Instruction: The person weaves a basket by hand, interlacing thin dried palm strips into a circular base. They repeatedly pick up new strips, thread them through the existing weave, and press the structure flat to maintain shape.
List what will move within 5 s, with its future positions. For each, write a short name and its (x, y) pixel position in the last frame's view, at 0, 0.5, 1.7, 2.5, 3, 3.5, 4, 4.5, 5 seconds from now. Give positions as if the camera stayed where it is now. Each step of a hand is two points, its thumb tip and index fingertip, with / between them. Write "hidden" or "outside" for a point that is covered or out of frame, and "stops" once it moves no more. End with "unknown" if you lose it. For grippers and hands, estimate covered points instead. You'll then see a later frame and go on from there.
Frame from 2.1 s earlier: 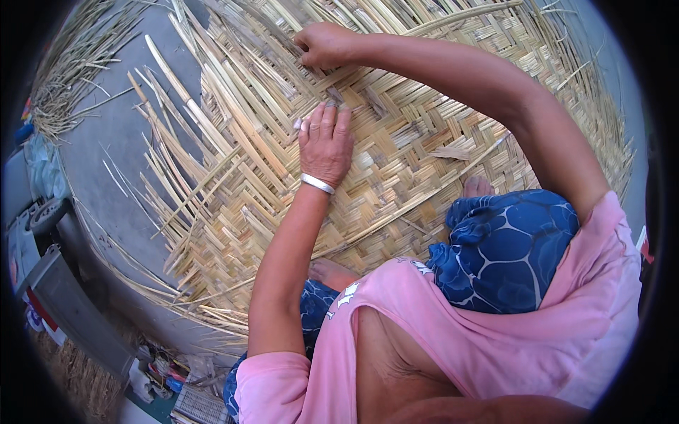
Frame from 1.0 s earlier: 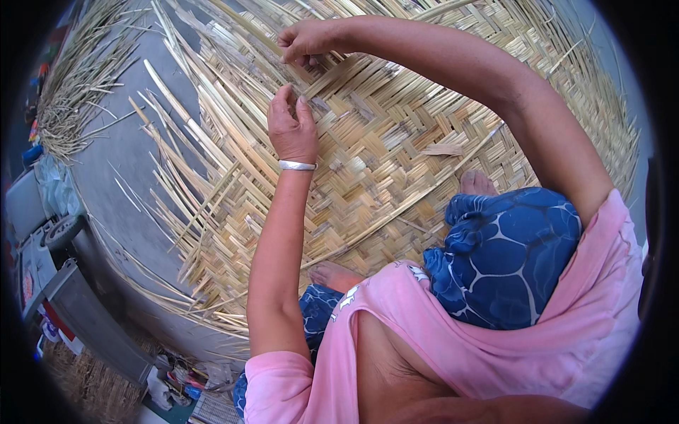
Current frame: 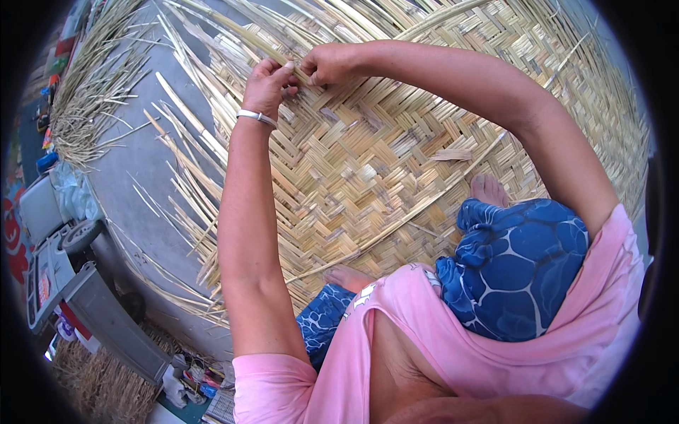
long tapered dried palm strip: (244, 35) (243, 32) (226, 41) outside (241, 24) (238, 34) (248, 47) (251, 42) (242, 37)
left hand: (292, 63)/(290, 63) (288, 71)/(292, 66) (291, 73)/(286, 73) (299, 46)/(292, 46) (297, 63)/(289, 64) (312, 83)/(303, 80) (319, 101)/(314, 100) (316, 96)/(311, 98) (318, 85)/(308, 91)
right hand: (314, 84)/(313, 83) (318, 88)/(320, 86) (313, 92)/(315, 89) (319, 91)/(322, 89) (322, 86)/(323, 80) (320, 84)/(321, 81) (320, 87)/(314, 84) (319, 81)/(313, 76) (301, 77)/(297, 70)

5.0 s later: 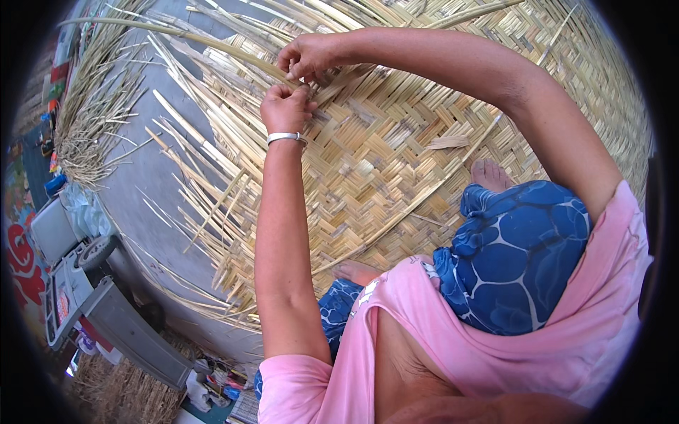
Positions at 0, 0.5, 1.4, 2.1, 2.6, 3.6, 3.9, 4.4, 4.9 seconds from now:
long tapered dried palm strip: (228, 49) (228, 43) (238, 38) (244, 42) (242, 44) (226, 59) (229, 60) (243, 26) (247, 34)
broad pale dried palm strip: (435, 25) (435, 25) (435, 25) (406, 45) (404, 48) (403, 47) (401, 47) (399, 48) (419, 36)
left hand: (307, 86)/(298, 93) (309, 86)/(303, 90) (312, 79)/(304, 85) (313, 88)/(312, 85) (314, 87)/(310, 85) (311, 85)/(306, 84) (311, 84)/(307, 84) (311, 82)/(301, 76) (303, 78)/(283, 73)
right hand: (290, 80)/(286, 74) (283, 79)/(280, 75) (312, 66)/(313, 66) (343, 100)/(334, 81) (343, 103)/(335, 80) (345, 99)/(335, 79) (348, 98)/(333, 78) (348, 99)/(334, 78) (370, 68)/(357, 59)

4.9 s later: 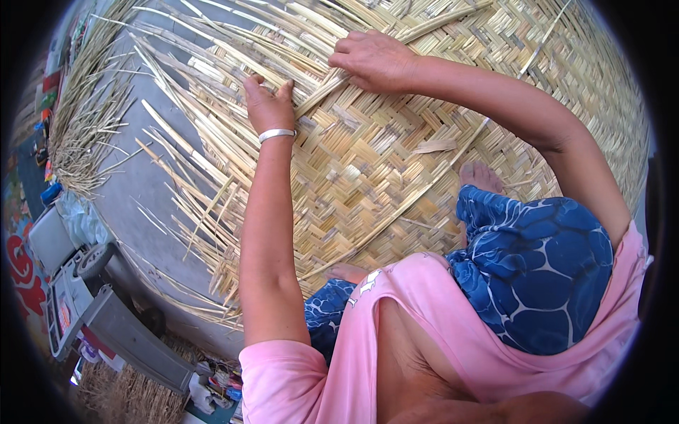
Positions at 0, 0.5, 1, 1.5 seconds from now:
broad pale dried palm strip: (403, 38) (376, 12) hidden hidden
left hand: (287, 84)/(267, 80) (321, 86)/(314, 87) (293, 80)/(291, 88) (287, 83)/(288, 92)
right hand: (354, 72)/(340, 64) (345, 50)/(341, 44) (292, 37)/(291, 29) (277, 25)/(277, 24)

